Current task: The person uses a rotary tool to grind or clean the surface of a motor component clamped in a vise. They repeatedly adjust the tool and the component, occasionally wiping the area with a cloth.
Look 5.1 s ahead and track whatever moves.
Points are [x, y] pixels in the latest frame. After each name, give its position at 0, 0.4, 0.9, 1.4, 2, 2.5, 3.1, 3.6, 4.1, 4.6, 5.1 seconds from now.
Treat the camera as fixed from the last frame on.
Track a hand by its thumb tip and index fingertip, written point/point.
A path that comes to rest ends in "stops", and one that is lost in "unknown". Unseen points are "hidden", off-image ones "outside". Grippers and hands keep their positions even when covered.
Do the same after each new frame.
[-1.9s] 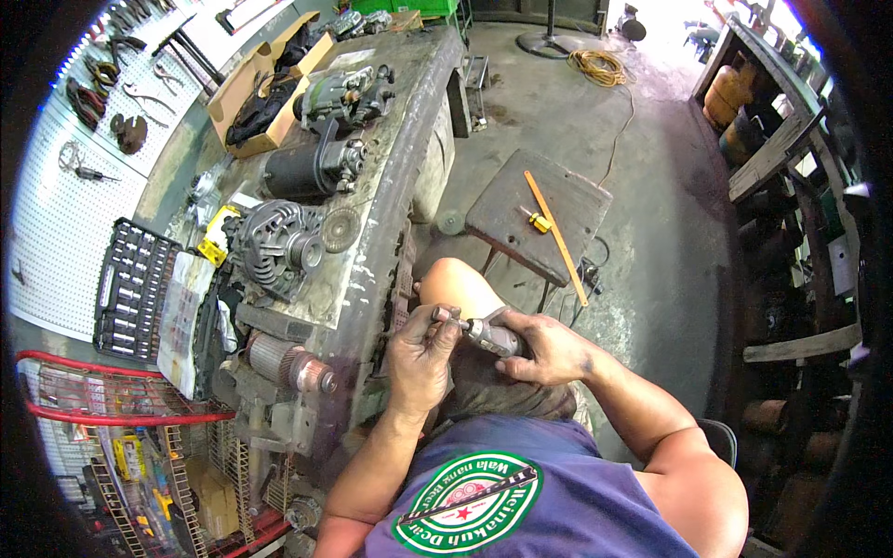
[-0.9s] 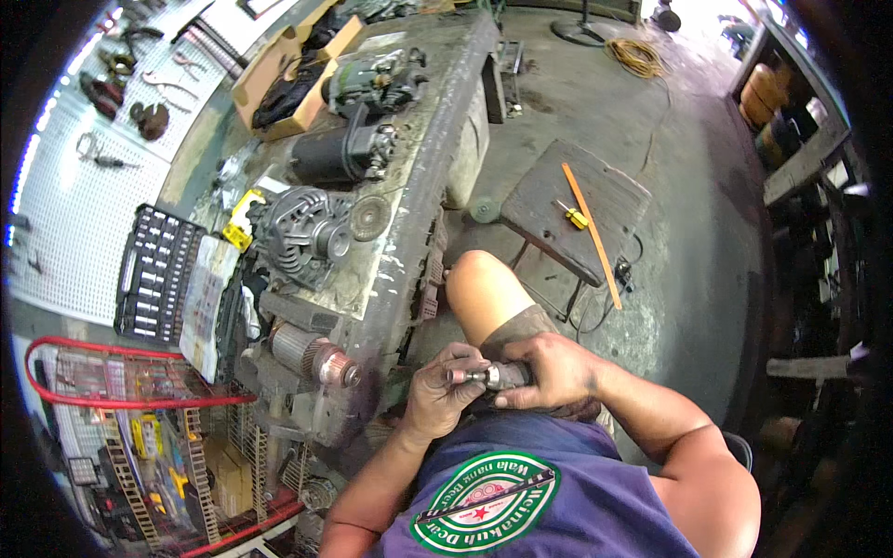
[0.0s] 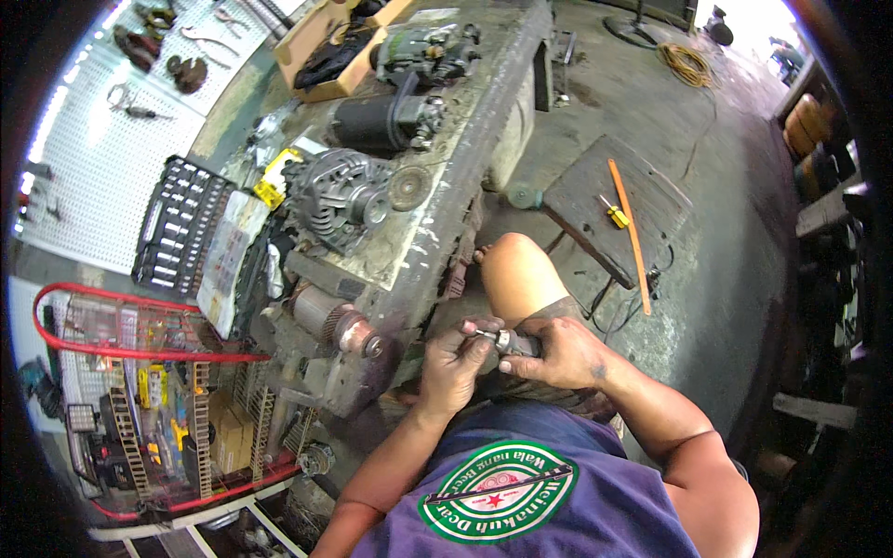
grey rotary tool with cutting disc: [527, 346] [524, 349] [519, 357] [517, 360] [510, 392] [530, 402] [537, 376] [534, 359] [515, 340] [517, 333] [513, 331]
small metal collet wrench: hidden hidden hidden hidden hidden hidden hidden [225, 357] [438, 321] [470, 316] [472, 313]
left hand: [493, 338]/[493, 327] [487, 341]/[489, 333] [480, 362]/[483, 349] [482, 356]/[478, 348] [470, 402]/[460, 396] [397, 420]/[401, 442] [274, 305]/[266, 313] [223, 355]/[221, 329] [428, 318]/[418, 305] [456, 311]/[440, 300] [467, 308]/[448, 292]
right hand: [504, 368]/[523, 338] [506, 377]/[524, 338] [498, 386]/[517, 354] [494, 388]/[518, 356] [498, 420]/[517, 378] [518, 429]/[544, 393] [524, 405]/[542, 365] [524, 391]/[539, 354] [499, 370]/[512, 335] [493, 363]/[513, 334] [489, 359]/[510, 334]

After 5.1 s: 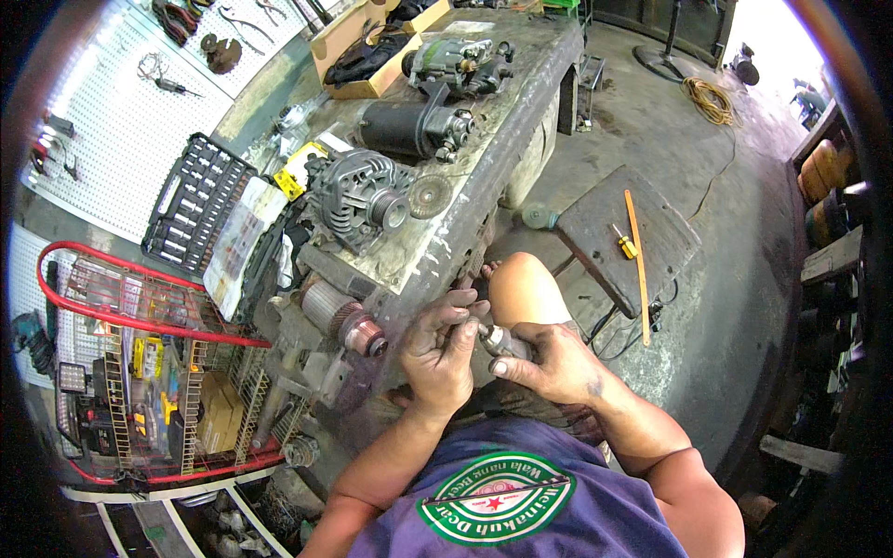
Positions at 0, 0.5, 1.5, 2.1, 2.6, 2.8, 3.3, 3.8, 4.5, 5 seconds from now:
grey rotary tool with cutting disc: [516, 349] [516, 342] [511, 358] [514, 364] [496, 371] [491, 378] [509, 353] [481, 330] [529, 313] [522, 320]
small metal collet wrench: [479, 326] hidden hidden hidden hidden hidden hidden [529, 402] [532, 400] hidden
left hand: [474, 322]/[458, 304] [482, 325]/[486, 315] [475, 343]/[486, 329] [482, 355]/[486, 346] [456, 358]/[461, 350] [450, 365]/[458, 350] [509, 432]/[517, 369] [521, 418]/[498, 368] [525, 390]/[522, 365] [514, 380]/[520, 367]
right hand: [490, 372]/[512, 351] [493, 360]/[515, 342] [494, 371]/[510, 362] [498, 383]/[507, 366] [479, 385]/[489, 377] [484, 387]/[486, 376] [496, 363]/[485, 327] [487, 357]/[462, 320] [548, 297]/[514, 290] [536, 304]/[516, 286]

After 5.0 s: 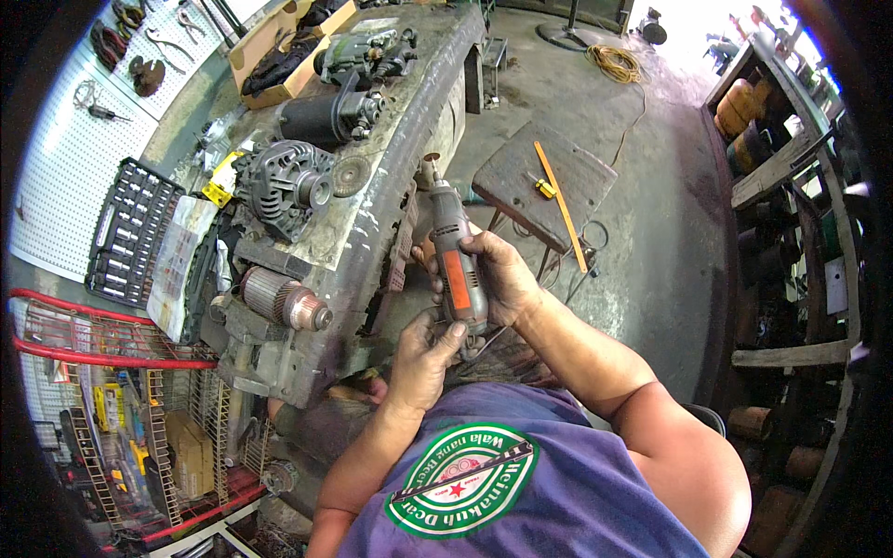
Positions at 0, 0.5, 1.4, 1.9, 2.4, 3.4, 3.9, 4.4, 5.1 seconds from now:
grey rotary tool with cutting disc: [456, 262] [457, 263] [439, 319] [416, 324] [432, 322] [398, 308] [329, 386] [334, 387] [331, 376]
left hand: [462, 321]/[466, 313] [463, 328]/[464, 316] [449, 352]/[436, 302] [427, 346]/[416, 306] [442, 341]/[431, 305] [420, 381]/[403, 342] [367, 434]/[307, 380] [297, 449]/[252, 386] [261, 394]/[230, 358]
right hand: [466, 243]/[444, 233] [465, 244]/[438, 224] [450, 336]/[430, 308] [421, 337]/[418, 312] [434, 342]/[439, 310] [393, 341]/[389, 285] [306, 397]/[310, 367] [320, 389]/[315, 361] [317, 369]/[331, 344]

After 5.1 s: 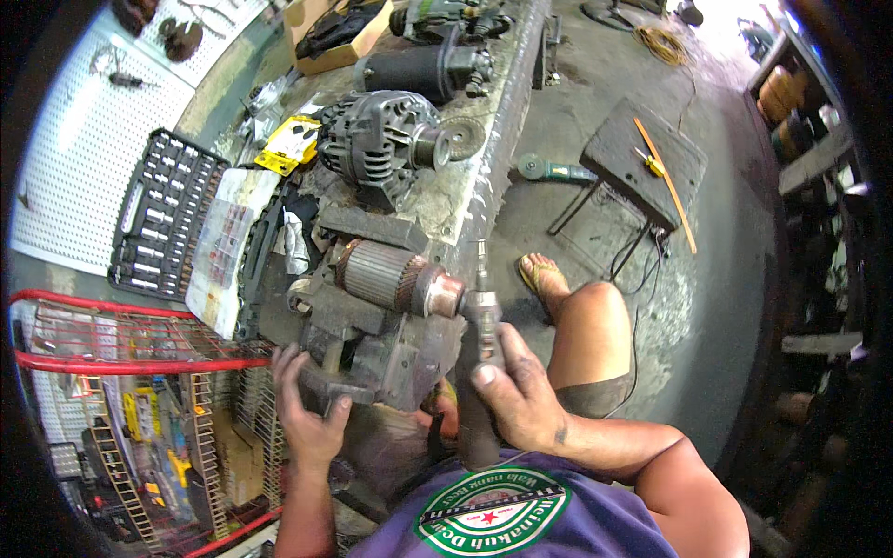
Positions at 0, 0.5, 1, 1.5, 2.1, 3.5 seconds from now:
grey rotary tool with cutting disc: [481, 374] [409, 407] [404, 426] [414, 429] [416, 421] [413, 410]
left hand: [360, 402]/[312, 358] [412, 470]/[415, 331] [395, 468]/[405, 339] [395, 434]/[409, 334] [388, 409]/[412, 335] [390, 401]/[409, 329]
right hand: [470, 368]/[470, 334] [390, 406]/[417, 350] [383, 430]/[413, 366] [405, 414]/[423, 380] [415, 402]/[427, 374] [406, 392]/[424, 374]

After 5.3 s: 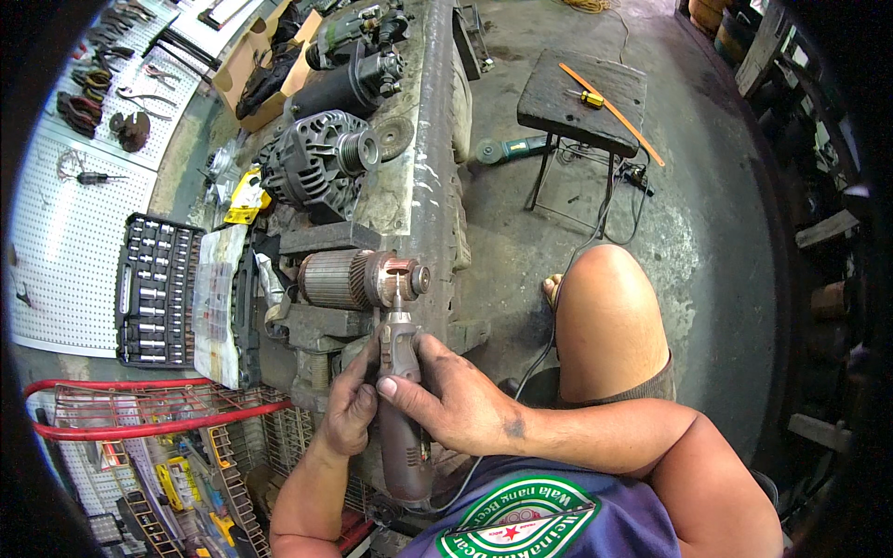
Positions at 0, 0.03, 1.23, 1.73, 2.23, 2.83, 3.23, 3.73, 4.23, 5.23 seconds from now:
grey rotary tool with cutting disc: [400, 405] [400, 404] [401, 399] [400, 399] [399, 401] [428, 402] [428, 403] [421, 402] stops
left hand: [369, 393]/[386, 328] [369, 394]/[386, 329] [369, 389]/[386, 323] [366, 388]/[386, 326] [367, 394]/[384, 330] [402, 407]/[414, 325] [401, 404]/[415, 324] [390, 402]/[413, 325] stops
right hand: [384, 383]/[408, 368] [384, 383]/[408, 368] [382, 379]/[405, 363] [381, 379]/[406, 366] [381, 387]/[405, 364] [420, 386]/[426, 359] [419, 385]/[427, 356] [413, 383]/[422, 358] stops

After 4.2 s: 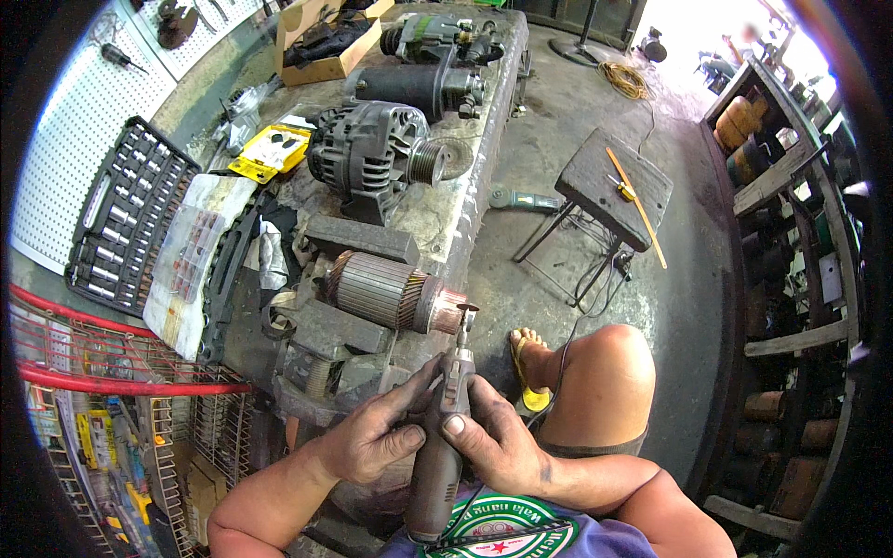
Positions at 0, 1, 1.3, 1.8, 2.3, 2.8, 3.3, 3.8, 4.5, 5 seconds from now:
grey rotary tool with cutting disc: [442, 439] [441, 438] [438, 437] [432, 437] [420, 439] [417, 434] [413, 429] [417, 430] stops
left hand: [429, 438]/[438, 357] [426, 437]/[433, 358] [422, 433]/[433, 361] [412, 433]/[430, 360] [400, 431]/[415, 356] [394, 417]/[414, 352] [388, 407]/[413, 351] [394, 410]/[415, 347] [399, 416]/[419, 350] [398, 417]/[419, 351]
right hand: [443, 421]/[437, 394] [441, 420]/[436, 392] [439, 420]/[435, 390] [426, 424]/[435, 384] [409, 424]/[426, 394] [405, 414]/[436, 390] stops

